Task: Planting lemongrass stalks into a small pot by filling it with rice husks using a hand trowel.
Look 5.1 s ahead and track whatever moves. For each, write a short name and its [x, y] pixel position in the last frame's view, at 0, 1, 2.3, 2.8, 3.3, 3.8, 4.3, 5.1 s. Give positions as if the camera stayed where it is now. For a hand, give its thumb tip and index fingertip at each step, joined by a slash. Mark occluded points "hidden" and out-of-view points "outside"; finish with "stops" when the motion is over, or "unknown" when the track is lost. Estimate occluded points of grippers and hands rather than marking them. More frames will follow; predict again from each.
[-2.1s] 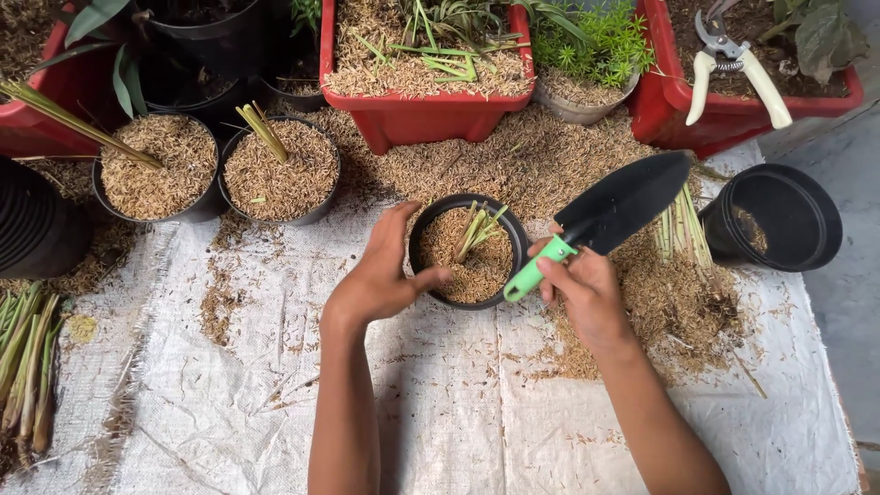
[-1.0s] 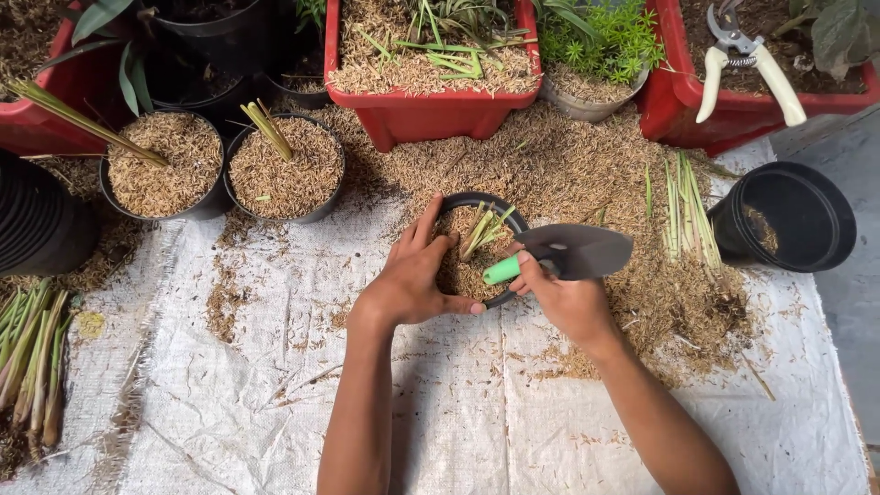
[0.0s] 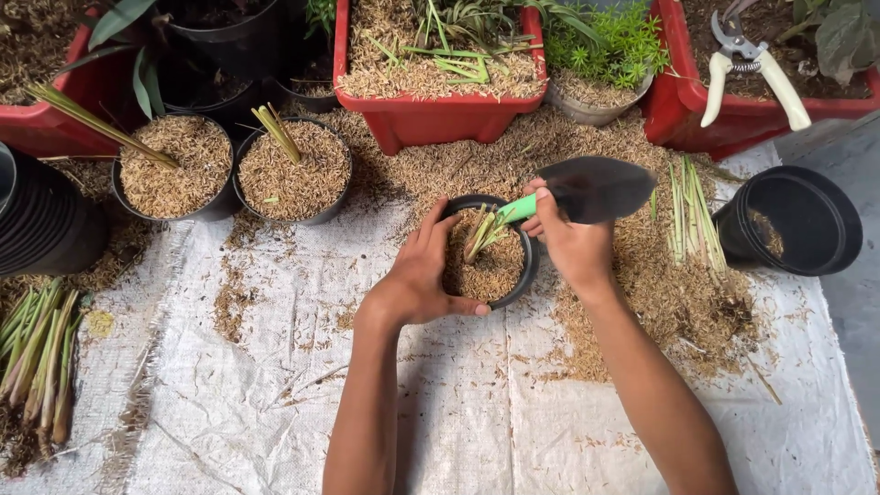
hand trowel with black blade and green handle: [573, 194] [547, 252] [562, 238] [578, 235] [589, 250] [561, 237] [586, 238] [573, 257]
left hand: [495, 320]/[456, 221] [491, 317]/[452, 214] [430, 252]/[426, 224] [431, 255]/[424, 226] [451, 266]/[433, 215] [434, 261]/[437, 219] [431, 242]/[433, 210] [423, 256]/[422, 238]
right hand: [544, 189]/[535, 184] [523, 257]/[518, 245] [575, 272]/[579, 263] [605, 278]/[605, 252] [625, 286]/[614, 274] [577, 261]/[571, 261] [621, 271]/[612, 248] [607, 281]/[600, 285]

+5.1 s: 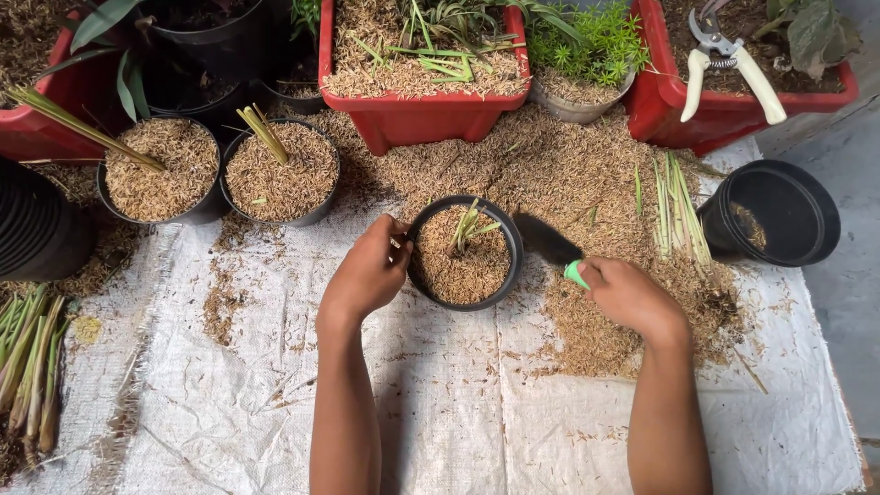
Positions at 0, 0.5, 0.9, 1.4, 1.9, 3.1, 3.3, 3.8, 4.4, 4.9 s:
hand trowel with black blade and green handle: [560, 252] [573, 227] [552, 242] [553, 179] [591, 176] [518, 181] [528, 185] [548, 221] [555, 210] [580, 218]
left hand: [411, 254]/[409, 237] [411, 247]/[408, 220] [419, 251]/[422, 221] [481, 317]/[439, 205] [490, 308]/[440, 206] stops
right hand: [593, 273]/[587, 278] [593, 252]/[591, 240] [595, 276]/[592, 243] [538, 233]/[522, 211] [555, 175]/[529, 163] [496, 184]/[492, 190] [509, 197]/[502, 197] [521, 219]/[510, 235] [532, 203]/[522, 202] [550, 215]/[533, 220]

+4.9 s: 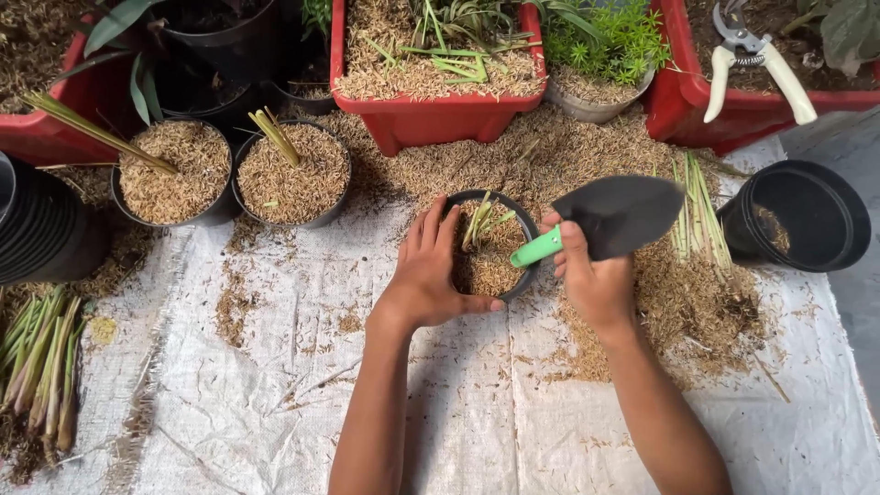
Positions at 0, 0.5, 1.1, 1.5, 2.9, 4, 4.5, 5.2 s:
hand trowel with black blade and green handle: [598, 224] [569, 232] [587, 250] [559, 276] [588, 261] [608, 178] [575, 186] [573, 216]
left hand: [503, 314]/[455, 215] [501, 313]/[454, 213] [504, 317]/[454, 215] [504, 314]/[454, 212] [451, 250]/[443, 199] [495, 293]/[433, 223] [426, 224]/[444, 174] [429, 235]/[463, 195]
right hand: [567, 222]/[549, 225] [514, 257]/[519, 236] [597, 282]/[586, 271] [579, 300]/[575, 297] [603, 301]/[601, 277] [588, 186]/[563, 179] [566, 183]/[565, 174] [570, 205]/[561, 212]

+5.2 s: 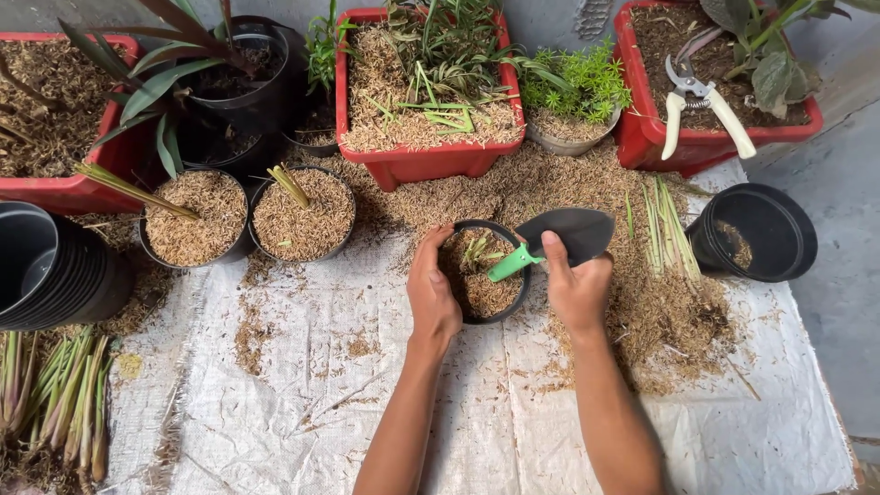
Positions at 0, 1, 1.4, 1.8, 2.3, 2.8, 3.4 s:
hand trowel with black blade and green handle: [550, 243] [545, 251] [540, 247] [545, 246] [542, 247] [615, 221] [646, 267]
right hand: [546, 234]/[539, 240] [541, 251]/[537, 260] [539, 241]/[528, 237] [548, 241]/[535, 239] [518, 248]/[509, 237] [588, 235]/[579, 242] [633, 323]/[659, 292]

